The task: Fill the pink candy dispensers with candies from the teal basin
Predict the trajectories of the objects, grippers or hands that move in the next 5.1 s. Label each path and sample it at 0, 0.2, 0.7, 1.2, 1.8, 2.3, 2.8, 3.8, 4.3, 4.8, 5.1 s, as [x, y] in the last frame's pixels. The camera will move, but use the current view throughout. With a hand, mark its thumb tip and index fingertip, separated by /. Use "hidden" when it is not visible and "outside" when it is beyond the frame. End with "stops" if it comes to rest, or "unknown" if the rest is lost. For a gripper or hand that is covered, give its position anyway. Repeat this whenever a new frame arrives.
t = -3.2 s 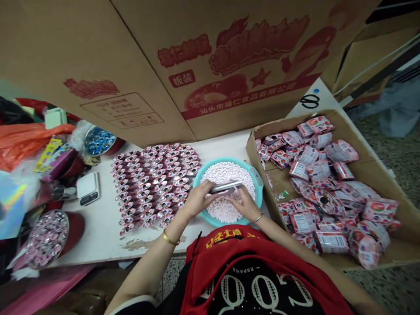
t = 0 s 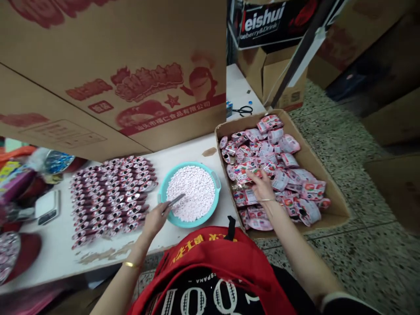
metal scoop: [175, 200] [182, 202] [190, 195] [182, 194] [193, 193] [181, 194] [180, 190] [151, 187] [171, 202] [193, 197] [183, 196]
pink candy dispenser: [247, 177] [225, 188] [214, 190] [198, 194] [208, 189] [201, 190] [195, 196] [141, 192] [146, 191] stops
pink candy dispenser: hidden hidden hidden hidden hidden hidden hidden [254, 186] [206, 190] [210, 197] [202, 193]
left hand: [169, 207]/[170, 202] [180, 206]/[180, 204] [186, 199]/[187, 195] [174, 199]/[178, 196] [192, 194]/[193, 191] [173, 199]/[176, 196] [174, 199]/[174, 195] [149, 195]/[147, 191] [164, 206]/[166, 204] [193, 197]/[194, 194] [175, 199]/[178, 195]
right hand: [246, 172]/[251, 170] [226, 189]/[228, 182] [209, 195]/[213, 187] [200, 197]/[194, 189] [205, 193]/[207, 185] [202, 194]/[199, 186] [197, 199]/[193, 190] [247, 188]/[254, 178] [202, 187]/[207, 179] [207, 202]/[211, 193] [201, 198]/[201, 189]

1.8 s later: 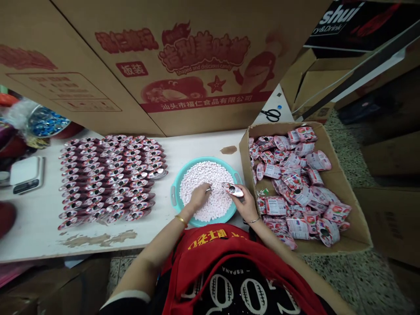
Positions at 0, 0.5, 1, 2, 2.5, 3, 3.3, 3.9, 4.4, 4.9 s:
metal scoop: [209, 190] [205, 191] [209, 187] [161, 174] [185, 195] [208, 193] [206, 193] [202, 188] [209, 193] [204, 193]
pink candy dispenser: [233, 190] [224, 190] [218, 194] [149, 178] [157, 178] stops
pink candy dispenser: hidden hidden hidden [285, 196] [241, 193] [236, 199] [227, 193] [222, 191] [228, 194] [223, 191]
left hand: [208, 191]/[209, 188] [196, 195]/[198, 191] [202, 196]/[201, 191] [158, 183]/[156, 178] [178, 199]/[179, 197] [209, 194]/[209, 191] [197, 195]/[199, 190] [195, 192]/[195, 191] [210, 194]/[210, 191] [196, 195]/[197, 192]
right hand: [231, 194]/[233, 186] [226, 195]/[224, 185] [220, 198]/[217, 188] [277, 197]/[284, 188] [241, 190]/[240, 180] [233, 204]/[236, 194] [226, 198]/[226, 189] [225, 197]/[223, 187] [226, 197]/[226, 189] [223, 195]/[221, 186]

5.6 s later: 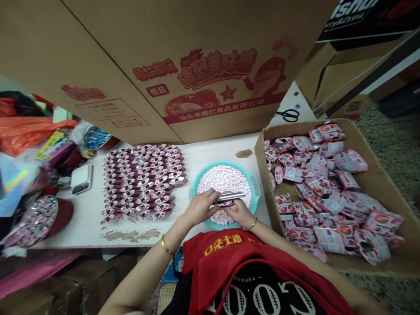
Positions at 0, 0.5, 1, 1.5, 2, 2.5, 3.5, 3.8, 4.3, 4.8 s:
metal scoop: [230, 197] [182, 182] [186, 182] [226, 196] [222, 192] [226, 191] [219, 190] [224, 192] [225, 196] [222, 191]
pink candy dispenser: [225, 204] [175, 187] hidden hidden hidden hidden hidden hidden hidden hidden
pink candy dispenser: hidden hidden [292, 191] [259, 225] [243, 192] [235, 192] [237, 193] [232, 194] [222, 203] hidden
left hand: [221, 208]/[222, 197] [179, 189]/[177, 183] [185, 189]/[182, 181] [225, 197]/[226, 195] [214, 196]/[215, 192] [219, 194]/[221, 196] [213, 193]/[214, 190] [215, 195]/[217, 197] [216, 205]/[215, 198] unknown
right hand: [222, 206]/[220, 196] [290, 207]/[284, 190] [279, 195]/[291, 187] [261, 233]/[255, 212] [246, 198]/[243, 188] [241, 198]/[234, 186] [239, 198]/[236, 187] [236, 198]/[231, 188] [223, 205]/[221, 195] [294, 177]/[293, 163]

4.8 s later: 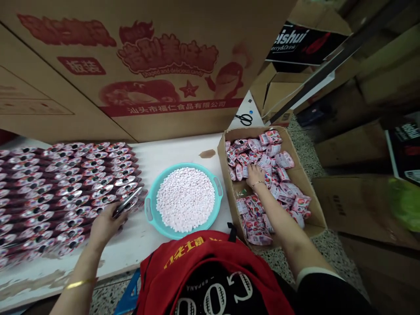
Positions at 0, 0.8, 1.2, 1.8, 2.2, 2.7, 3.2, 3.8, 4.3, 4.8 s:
metal scoop: [186, 198] [182, 191] [193, 195] [189, 202] [181, 204] [187, 201] [187, 204] [187, 200] [137, 209] [171, 203]
pink candy dispenser: hidden [224, 191] [217, 202] [199, 200] [212, 193] [214, 192] [201, 202] [187, 207] [122, 218] hidden
right hand: [250, 176]/[249, 165] [229, 188]/[222, 182] [213, 209]/[215, 197] [200, 203]/[196, 194] [210, 198]/[211, 189] [211, 196]/[212, 187] [204, 204]/[199, 195] [220, 188]/[219, 179] unknown

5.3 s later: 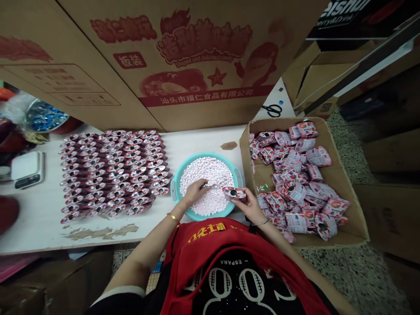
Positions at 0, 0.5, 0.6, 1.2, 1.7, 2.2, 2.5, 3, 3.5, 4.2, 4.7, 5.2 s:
metal scoop: [208, 186] [207, 186] [207, 186] [208, 187] [206, 187] [208, 186] [214, 192] [160, 201] [163, 191] [215, 188] [208, 186] [199, 182]
pink candy dispenser: [234, 193] [219, 187] [218, 187] [232, 183] [227, 184] [221, 189] [211, 198] [149, 208] hidden hidden hidden hidden
pink candy dispenser: hidden hidden hidden hidden hidden hidden hidden [286, 186] [268, 180] [243, 187] [219, 187] [230, 183]
left hand: [208, 186]/[209, 182] [200, 190]/[201, 189] [201, 189]/[202, 191] [207, 191]/[208, 189] [197, 191]/[199, 186] [198, 190]/[198, 189] [202, 199]/[203, 191] [156, 209]/[154, 201] [162, 201]/[160, 193] [210, 192]/[210, 188] [200, 190]/[201, 192] [194, 184]/[196, 184]
right hand: [232, 199]/[236, 191] [223, 192]/[220, 183] [223, 192]/[220, 183] [231, 187]/[233, 179] [229, 189]/[228, 180] [222, 193]/[219, 183] [233, 190]/[233, 182] [285, 191]/[293, 180] [261, 182]/[264, 177] [238, 192]/[241, 184] [222, 192]/[218, 182] [230, 188]/[231, 179]

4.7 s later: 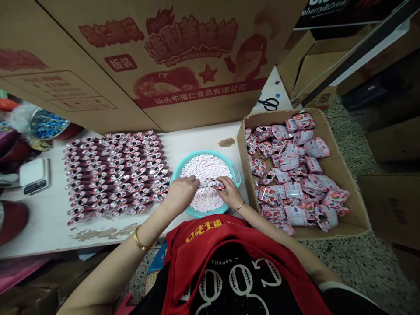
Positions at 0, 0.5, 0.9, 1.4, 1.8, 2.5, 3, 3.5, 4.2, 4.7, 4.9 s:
metal scoop: [205, 183] [198, 180] [209, 183] [206, 182] [218, 186] [163, 203] [186, 183] [208, 182] [207, 185] [210, 186] [211, 187]
pink candy dispenser: [216, 184] [227, 179] [232, 179] [217, 182] [217, 192] [152, 208] hidden hidden hidden hidden hidden
pink candy dispenser: hidden hidden hidden hidden hidden [272, 174] [240, 210] [234, 201] [215, 185] [229, 180] [231, 181]
left hand: [197, 187]/[198, 189] [192, 182]/[194, 182] [205, 186]/[206, 182] [196, 184]/[197, 185] [208, 192]/[211, 179] [160, 211]/[159, 204] [180, 190]/[181, 187] [208, 185]/[209, 181] [198, 186]/[199, 188] [208, 188]/[209, 186] [208, 189]/[209, 186]
right hand: [220, 189]/[215, 179] [227, 184]/[227, 175] [231, 184]/[233, 175] [221, 188]/[216, 178] [218, 192]/[215, 183] [262, 176]/[277, 176] [243, 211]/[240, 197] [233, 206]/[235, 198] [220, 190]/[217, 182] [228, 185]/[229, 178] [230, 184]/[231, 178]

